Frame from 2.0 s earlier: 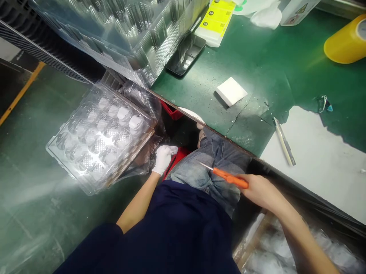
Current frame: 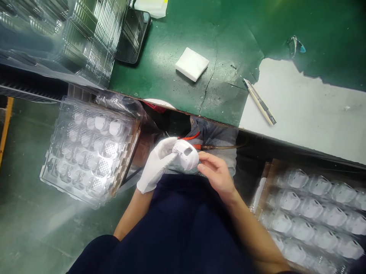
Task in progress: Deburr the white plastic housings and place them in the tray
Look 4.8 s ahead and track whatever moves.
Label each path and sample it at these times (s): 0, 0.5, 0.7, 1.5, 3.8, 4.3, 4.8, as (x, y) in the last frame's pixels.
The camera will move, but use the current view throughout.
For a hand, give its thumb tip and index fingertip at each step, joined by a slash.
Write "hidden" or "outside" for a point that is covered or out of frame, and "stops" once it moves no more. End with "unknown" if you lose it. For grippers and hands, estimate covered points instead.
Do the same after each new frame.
left hand: (178, 153)/(176, 140) (185, 155)/(185, 145) (186, 156)/(186, 145) (174, 143)/(177, 138) unknown
right hand: (197, 165)/(191, 160) (195, 162)/(191, 160) (195, 161)/(192, 159) (194, 147)/(189, 153) outside unknown

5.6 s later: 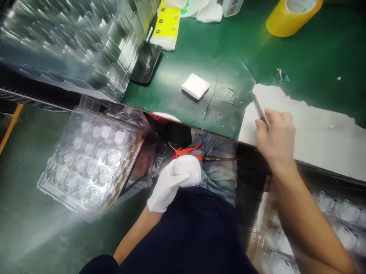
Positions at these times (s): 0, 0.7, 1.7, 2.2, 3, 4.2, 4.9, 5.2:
white plastic housing: (188, 170) (186, 164) (187, 164) (187, 164) (188, 167) hidden (189, 163) (189, 163)
utility knife: (261, 112) (197, 180) (198, 181) (198, 180) (199, 182) (213, 155) (199, 177) (197, 177)
right hand: (254, 126)/(253, 116) (200, 187)/(192, 172) (202, 188)/(193, 174) (202, 189)/(194, 173) (205, 190)/(195, 176) (210, 163)/(206, 153) (203, 184)/(195, 171) (202, 185)/(193, 172)

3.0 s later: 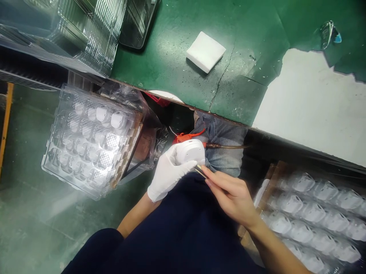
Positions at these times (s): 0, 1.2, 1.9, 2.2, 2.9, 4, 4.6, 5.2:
utility knife: (202, 173) (221, 143) (202, 167) (200, 168) (202, 168) (206, 169) (202, 172) (201, 172)
right hand: (208, 180)/(198, 166) (217, 151)/(213, 140) (207, 174)/(198, 161) (205, 175)/(197, 162) (207, 174)/(197, 163) (209, 176)/(207, 162) (207, 179)/(203, 166) (206, 180)/(200, 166)

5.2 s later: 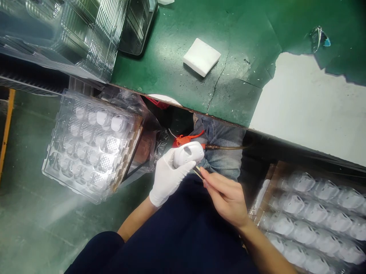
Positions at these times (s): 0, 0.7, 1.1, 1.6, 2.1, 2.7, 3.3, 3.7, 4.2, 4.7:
white plastic housing: (189, 155) (191, 158) (197, 159) (201, 170) (186, 155) (185, 156) (188, 158) (190, 163) stops
utility knife: (200, 174) (218, 162) (221, 159) (221, 158) (194, 172) (193, 173) (208, 163) (199, 163) stops
left hand: (197, 160)/(189, 155) (193, 155)/(192, 152) (202, 170)/(202, 145) (208, 182)/(209, 156) (193, 179)/(183, 138) (194, 181)/(181, 138) (201, 186)/(186, 142) (204, 187)/(199, 147) (205, 190)/(198, 148) (200, 189)/(196, 148)
right hand: (205, 181)/(198, 167) (209, 167)/(209, 160) (211, 163)/(215, 157) (215, 157)/(212, 154) (198, 176)/(189, 167) (199, 177)/(189, 168) (196, 169)/(193, 167) (185, 176)/(187, 179) (188, 172)/(192, 179) (188, 177)/(188, 173)

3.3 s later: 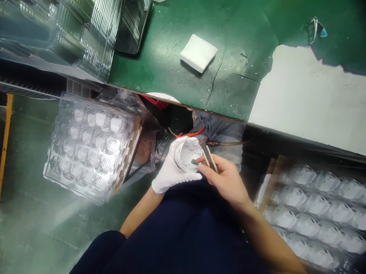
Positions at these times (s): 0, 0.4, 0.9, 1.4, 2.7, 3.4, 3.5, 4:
orange air blow gun: (190, 136) (190, 136) (190, 136) (190, 136) (190, 136) (184, 148) (191, 159) (206, 163)
white plastic housing: (189, 155) (191, 159) (191, 159) (190, 159) (168, 159) (152, 146) (154, 146) (161, 148)
utility knife: (209, 158) (201, 158) (202, 157) (202, 158) (285, 94) (286, 99) stops
left hand: (203, 181)/(187, 139) (206, 183)/(199, 143) (207, 185)/(199, 144) (203, 185)/(197, 144) (160, 182)/(163, 137) (147, 142)/(150, 136) (151, 142)/(154, 137) (158, 143)/(160, 139)
right hand: (197, 165)/(194, 163) (186, 172)/(189, 175) (190, 169)/(194, 175) (190, 173)/(190, 169) (277, 109)/(291, 93) (201, 148)/(202, 143) (210, 156)/(212, 156) (218, 161)/(224, 162)

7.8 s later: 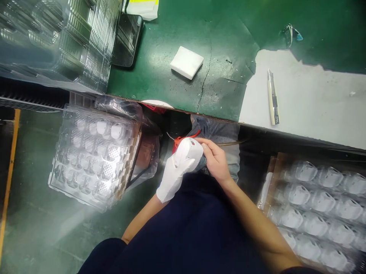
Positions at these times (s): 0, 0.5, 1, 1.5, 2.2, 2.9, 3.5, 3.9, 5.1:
white plastic housing: (189, 155) (191, 165) (190, 162) (186, 157) (181, 157) (179, 155) (181, 150) (162, 148) hidden
left hand: (193, 158)/(189, 145) (189, 152)/(194, 151) (183, 145)/(192, 146) (176, 143)/(189, 144) (172, 146)/(181, 144) (172, 160)/(178, 151) (187, 158)/(172, 136) (174, 153)/(156, 137) (135, 135)/(136, 134)
right hand: (201, 143)/(192, 141) (199, 145)/(190, 145) (199, 144)/(191, 145) (199, 143)/(193, 144) (204, 153)/(195, 141) (190, 159)/(195, 140) (190, 149)/(193, 137) (171, 147)/(173, 136) (220, 126)/(227, 136)

